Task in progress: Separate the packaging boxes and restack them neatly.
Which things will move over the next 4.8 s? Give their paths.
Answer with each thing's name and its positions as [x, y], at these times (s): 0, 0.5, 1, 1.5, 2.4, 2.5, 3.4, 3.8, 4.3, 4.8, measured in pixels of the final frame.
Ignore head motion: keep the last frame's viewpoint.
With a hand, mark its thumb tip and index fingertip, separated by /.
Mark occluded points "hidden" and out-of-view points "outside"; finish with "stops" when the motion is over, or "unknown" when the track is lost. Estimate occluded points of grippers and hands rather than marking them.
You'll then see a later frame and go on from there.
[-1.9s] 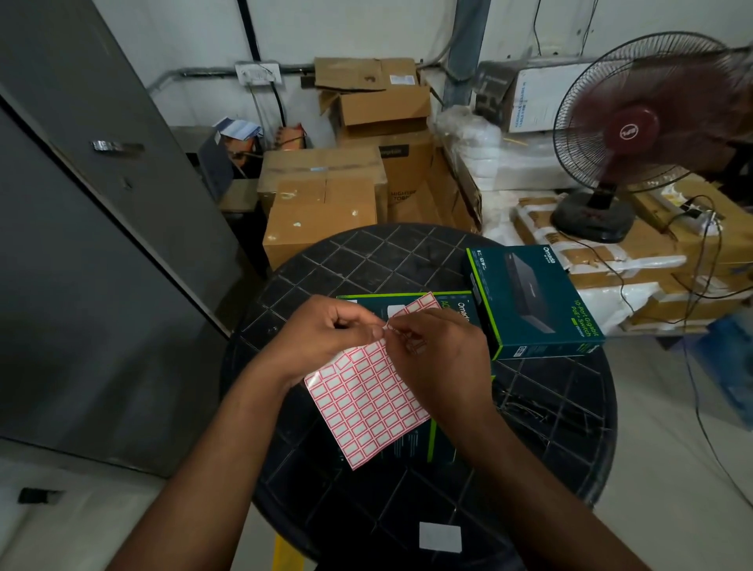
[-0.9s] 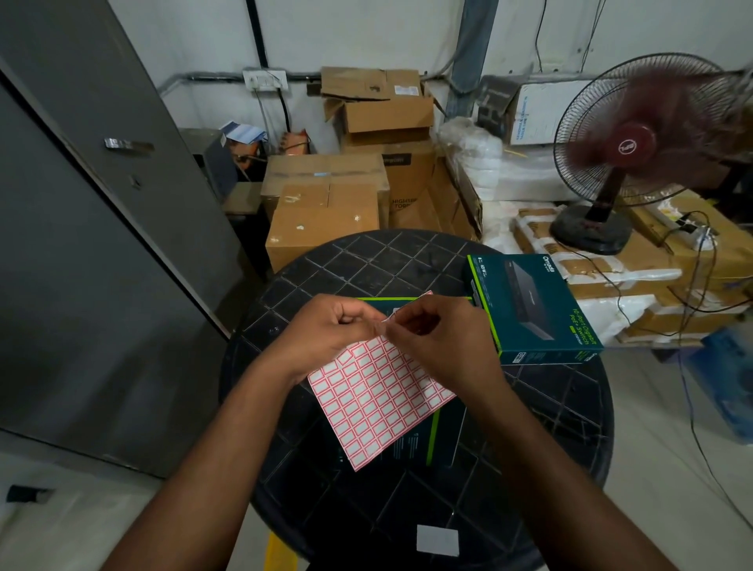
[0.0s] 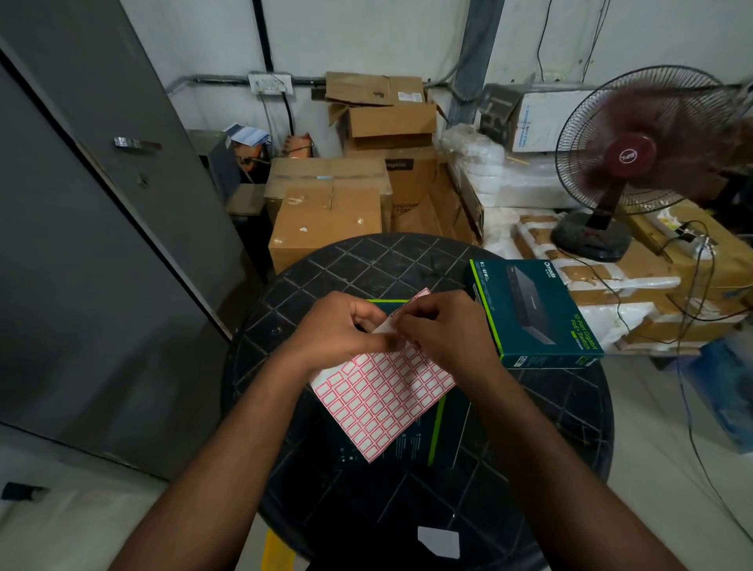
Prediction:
red and white sticker sheet: [385, 377] [384, 390] [385, 377] [396, 354] [397, 370] [394, 374] [390, 368] [398, 362] [506, 451] [510, 437]
teal and green Omada AC1350 box: [412, 440] [412, 440] [412, 440] [412, 440] [412, 440] [412, 440] [412, 440] [412, 440] [406, 365] [419, 357]
left hand: [398, 340]/[398, 333] [391, 337]/[393, 336] [389, 334]/[390, 337] [392, 326]/[391, 329] [395, 328]/[400, 325] [395, 330]/[401, 325] [394, 325]/[400, 324] [397, 328]/[402, 325] [418, 357]/[405, 294] [406, 358]/[399, 295]
right hand: [400, 316]/[391, 314] [400, 315]/[395, 327] [409, 306]/[402, 321] [429, 315]/[428, 319] [411, 315]/[411, 311] [406, 317]/[408, 315] [401, 319]/[396, 309] [431, 310]/[425, 319] [503, 378]/[508, 404] [497, 399]/[501, 404]

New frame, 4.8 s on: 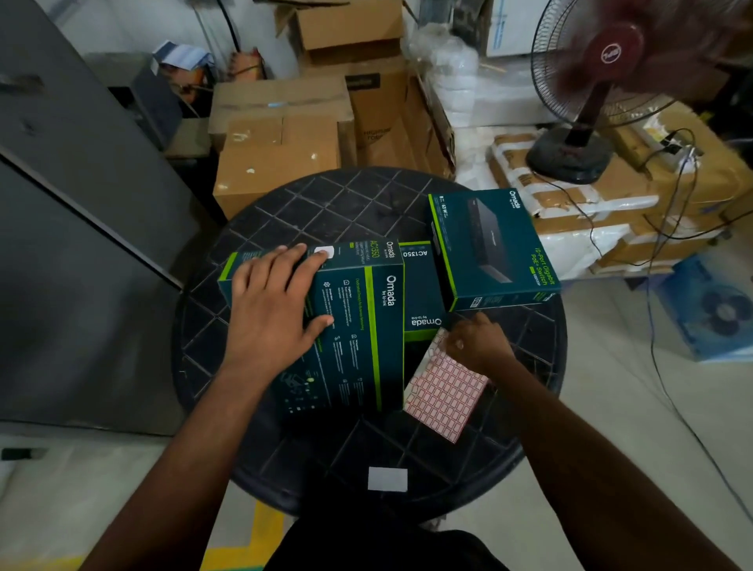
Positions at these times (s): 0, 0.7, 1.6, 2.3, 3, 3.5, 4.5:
red and white sticker sheet: [447, 386] [453, 369] [413, 390] stops
teal and green Omada AC1350 box: [329, 324] [334, 324] [319, 340] [258, 359] [246, 373] [266, 356] [280, 363]
small red-bordered sticker: hidden hidden hidden [328, 312] [262, 337] [345, 315] [307, 293]
left hand: [330, 320]/[314, 252] [330, 322]/[313, 257] [327, 334]/[313, 263] [260, 310]/[250, 274] [232, 320]/[231, 305] [233, 316]/[230, 299] [292, 298]/[290, 284]
right hand: [445, 344]/[451, 348] [451, 379]/[455, 369] [443, 330]/[438, 337] [333, 310]/[336, 310] [268, 335]/[246, 321] [350, 311]/[342, 303] [316, 289]/[317, 287]

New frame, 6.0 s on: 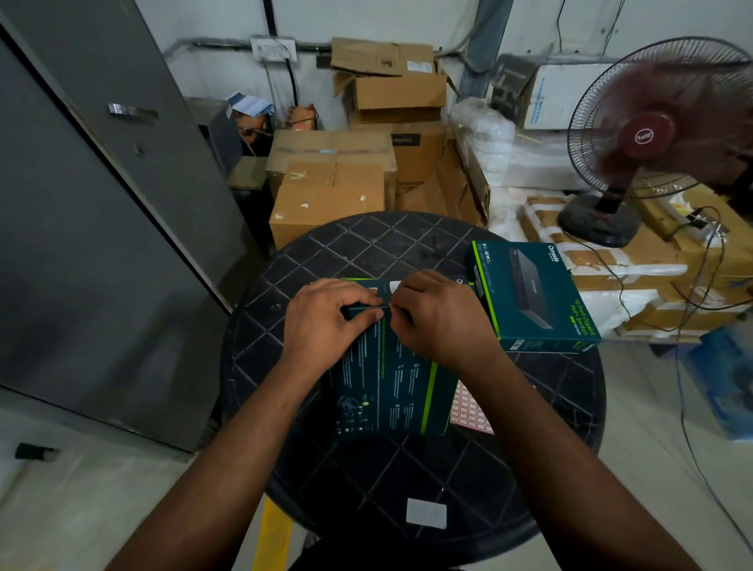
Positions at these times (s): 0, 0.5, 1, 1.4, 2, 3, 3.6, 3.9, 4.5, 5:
teal and green Omada AC1350 box: [386, 359] [386, 360] [386, 362] [391, 362] [388, 359] [397, 358] [386, 351] [391, 381] [378, 390] [399, 374]
left hand: [380, 312]/[379, 300] [380, 313]/[377, 301] [380, 314]/[378, 303] [376, 317]/[374, 305] [339, 329]/[340, 307] [427, 340]/[415, 284] [378, 318]/[373, 260] [311, 388]/[330, 329] [420, 399]/[425, 341] [397, 368]/[390, 288]
right hand: [398, 301]/[405, 311] [398, 297]/[394, 301] [394, 308]/[397, 305] [398, 317]/[399, 305] [418, 318]/[419, 306] [475, 312]/[472, 305] [444, 399]/[449, 321] [438, 393]/[419, 323] [446, 408]/[451, 350] [423, 363]/[426, 290]

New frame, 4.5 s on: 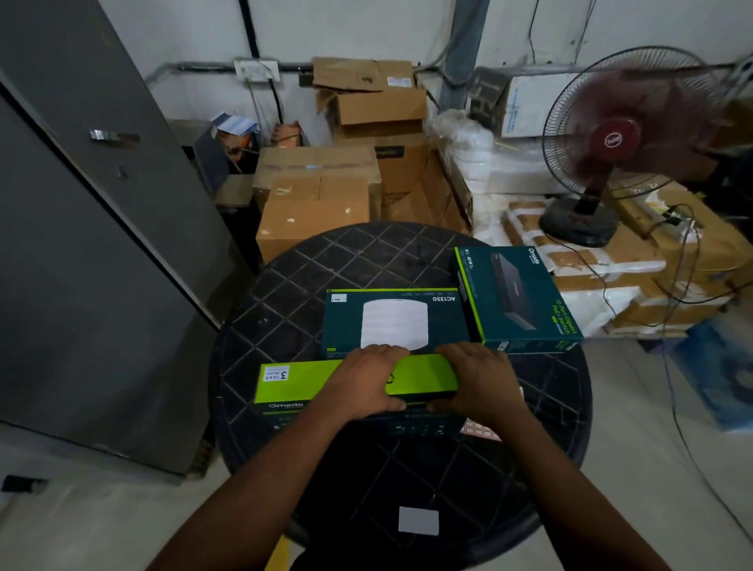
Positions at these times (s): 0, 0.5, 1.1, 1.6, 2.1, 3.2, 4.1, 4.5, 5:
red and white sticker sheet: [482, 429] [482, 429] [482, 429] [482, 429] [482, 429] [492, 405] [482, 435] stops
teal and green Omada AC1350 box: [362, 398] [377, 380] [358, 377] [352, 378] [361, 370] [374, 349] [380, 341] stops
left hand: [404, 405]/[408, 347] [375, 374]/[365, 297] [314, 357]/[313, 330] [309, 351]/[302, 332] [314, 344]/[309, 329] [402, 348]/[403, 297] [404, 337]/[399, 287] stops
right hand: [430, 412]/[433, 355] [399, 368]/[401, 297] [366, 360]/[349, 328] [340, 350]/[340, 336] [409, 339]/[416, 330] [473, 433]/[476, 402] [480, 437]/[481, 416] [495, 412]/[496, 402] [484, 411]/[488, 413]

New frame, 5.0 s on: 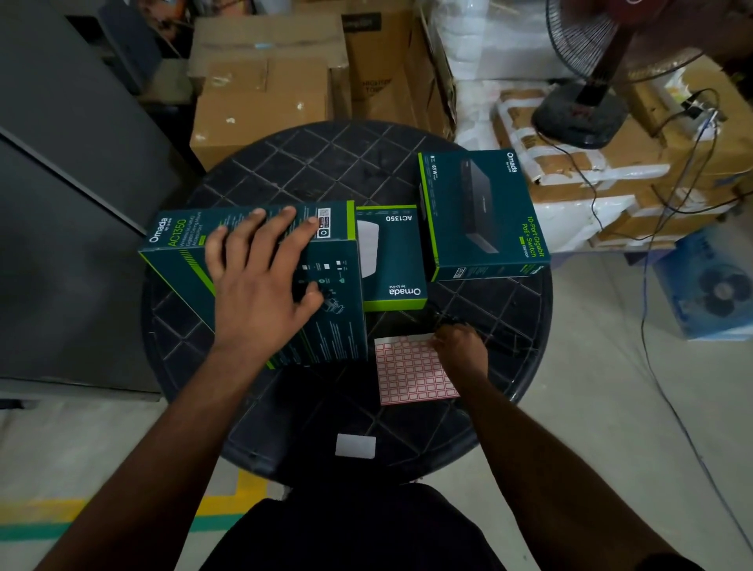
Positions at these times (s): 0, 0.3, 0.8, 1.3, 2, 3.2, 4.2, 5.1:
teal and green Omada AC1350 box: [273, 283] [273, 284] [274, 287] [268, 293] [237, 315] [241, 307] [245, 313] [249, 313]
small red-bordered sticker: hidden hidden hidden [422, 261] [153, 304] [289, 273] [271, 250] hidden
left hand: [310, 278]/[299, 217] [310, 280]/[297, 219] [310, 284]/[299, 225] [251, 273]/[256, 230] [154, 284]/[147, 249] [153, 267]/[157, 261] [226, 271]/[225, 250] [232, 258]/[227, 245]
right hand: [432, 341]/[436, 343] [437, 336]/[440, 342] [446, 326]/[446, 325] [427, 264]/[423, 272] [160, 301]/[152, 281] [296, 270]/[297, 264] [279, 251]/[284, 238] [249, 244]/[267, 253]

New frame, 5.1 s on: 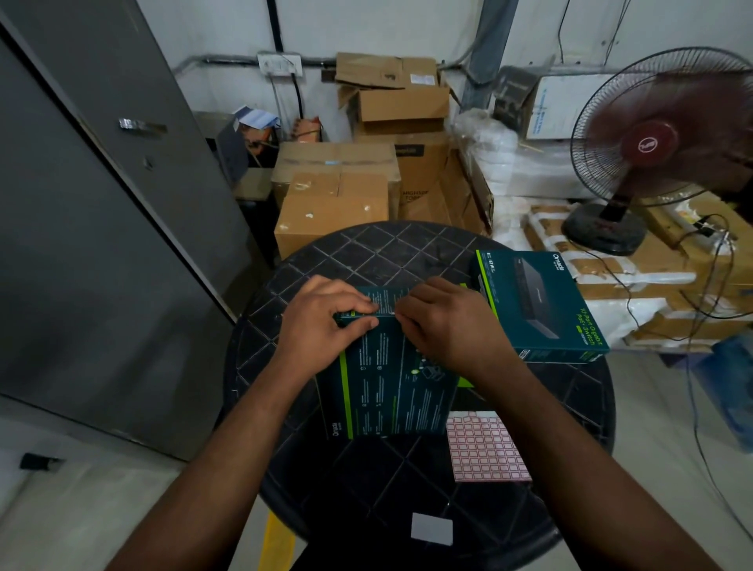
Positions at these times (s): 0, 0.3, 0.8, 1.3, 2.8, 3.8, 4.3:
left hand: [375, 319]/[373, 309] [375, 319]/[373, 309] [375, 321]/[373, 309] [376, 322]/[374, 311] [349, 323]/[350, 308] [330, 325]/[327, 310] [325, 337]/[318, 302]
right hand: [401, 308]/[410, 316] [400, 315]/[408, 320] [402, 306]/[410, 317] [404, 311]/[412, 324] [414, 318]/[410, 305] [459, 321]/[459, 311] [467, 328]/[479, 321]

